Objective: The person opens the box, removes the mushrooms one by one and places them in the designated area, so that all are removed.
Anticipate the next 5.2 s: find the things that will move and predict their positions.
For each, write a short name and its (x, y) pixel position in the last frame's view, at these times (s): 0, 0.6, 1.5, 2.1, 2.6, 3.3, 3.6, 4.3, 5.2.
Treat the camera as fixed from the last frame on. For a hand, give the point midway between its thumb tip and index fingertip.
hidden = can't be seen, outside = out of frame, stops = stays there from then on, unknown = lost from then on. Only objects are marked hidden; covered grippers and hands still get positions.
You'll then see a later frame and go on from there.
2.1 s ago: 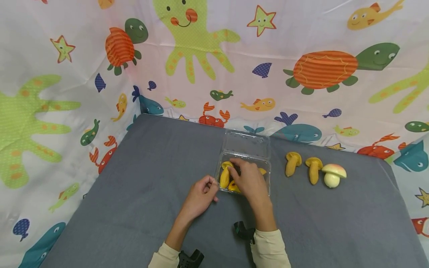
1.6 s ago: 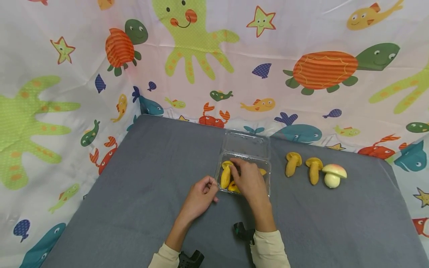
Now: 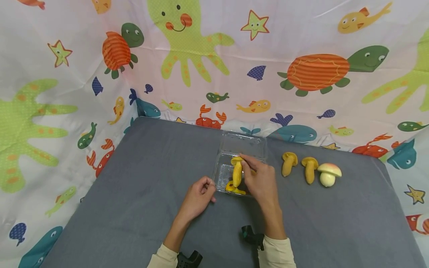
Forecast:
yellow toy mushroom: (237, 170) (247, 171) (260, 172) (268, 171) (272, 172) (282, 177) (284, 179) (287, 182) (288, 186)
right hand: (242, 158) (253, 159) (266, 159) (274, 158) (278, 159) (290, 165) (293, 166) (293, 169) (293, 173)

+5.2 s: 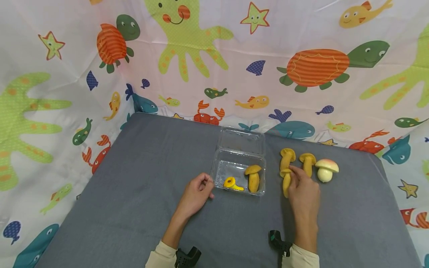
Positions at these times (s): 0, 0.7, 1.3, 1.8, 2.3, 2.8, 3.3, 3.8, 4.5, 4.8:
right hand: (292, 169) (291, 170) (291, 170) (292, 169) (276, 160) (245, 170) (239, 174) (237, 178) (234, 179) (233, 176)

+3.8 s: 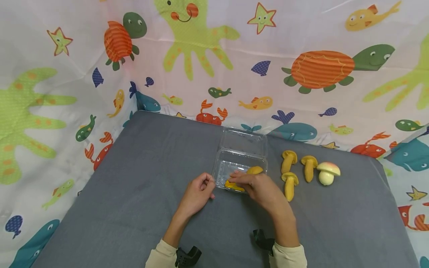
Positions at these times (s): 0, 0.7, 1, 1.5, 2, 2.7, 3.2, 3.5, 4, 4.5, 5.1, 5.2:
small bright yellow chanterelle mushroom: (233, 185) (232, 186) (232, 184) (232, 182) (235, 180) (238, 177) (244, 174) (247, 174) (252, 173) (259, 174) (268, 171) (272, 170)
right hand: (235, 183) (232, 183) (232, 179) (233, 176) (235, 173) (240, 171) (245, 168) (249, 168) (255, 167) (262, 167) (274, 165) (278, 165)

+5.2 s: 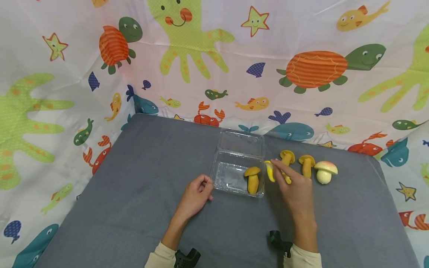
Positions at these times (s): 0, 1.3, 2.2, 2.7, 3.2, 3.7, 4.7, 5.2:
small bright yellow chanterelle mushroom: (270, 170) (294, 172) (300, 177) (301, 181) (302, 183) (303, 186) (303, 192) (303, 193)
right hand: (275, 165) (299, 166) (305, 171) (307, 175) (307, 177) (307, 179) (309, 184) (309, 185)

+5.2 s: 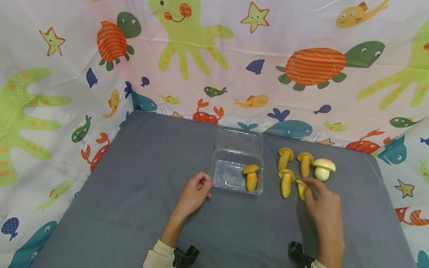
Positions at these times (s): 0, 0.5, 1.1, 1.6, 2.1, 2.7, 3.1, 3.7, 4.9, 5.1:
right hand: (307, 182) (307, 179) (305, 173) (297, 170) (289, 168) (270, 166) (263, 167) (255, 167) (251, 169) (251, 169)

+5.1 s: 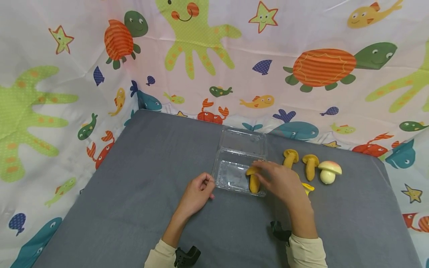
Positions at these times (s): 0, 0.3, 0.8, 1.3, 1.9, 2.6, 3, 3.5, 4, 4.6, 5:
ochre toy mushroom with thick stem: (254, 179) (254, 179) (254, 180) (254, 179) (251, 178) (249, 176) (250, 173) (254, 172) (257, 172) (263, 172) (266, 172)
right hand: (255, 170) (255, 171) (254, 171) (254, 171) (253, 170) (252, 169) (253, 166) (257, 165) (261, 165) (267, 164) (269, 165)

